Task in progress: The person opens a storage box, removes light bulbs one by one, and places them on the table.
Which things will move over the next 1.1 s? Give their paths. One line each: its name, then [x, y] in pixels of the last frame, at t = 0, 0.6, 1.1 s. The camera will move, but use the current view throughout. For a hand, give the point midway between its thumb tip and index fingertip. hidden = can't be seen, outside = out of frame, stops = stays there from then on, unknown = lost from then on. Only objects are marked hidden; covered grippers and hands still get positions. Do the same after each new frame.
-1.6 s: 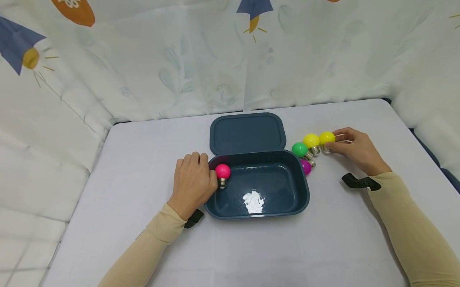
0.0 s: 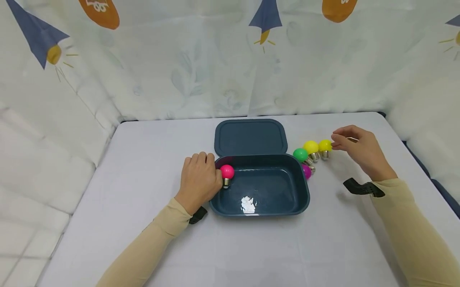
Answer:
right hand: [329, 135] [297, 147] [269, 158]

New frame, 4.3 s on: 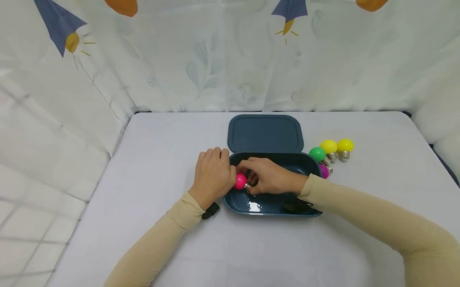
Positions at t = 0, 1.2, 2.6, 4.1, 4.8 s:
pink light bulb: [242, 183] [262, 173] [308, 151] [342, 140] [359, 134]
right hand: [234, 184] [257, 175] [305, 153] [341, 141] [357, 135]

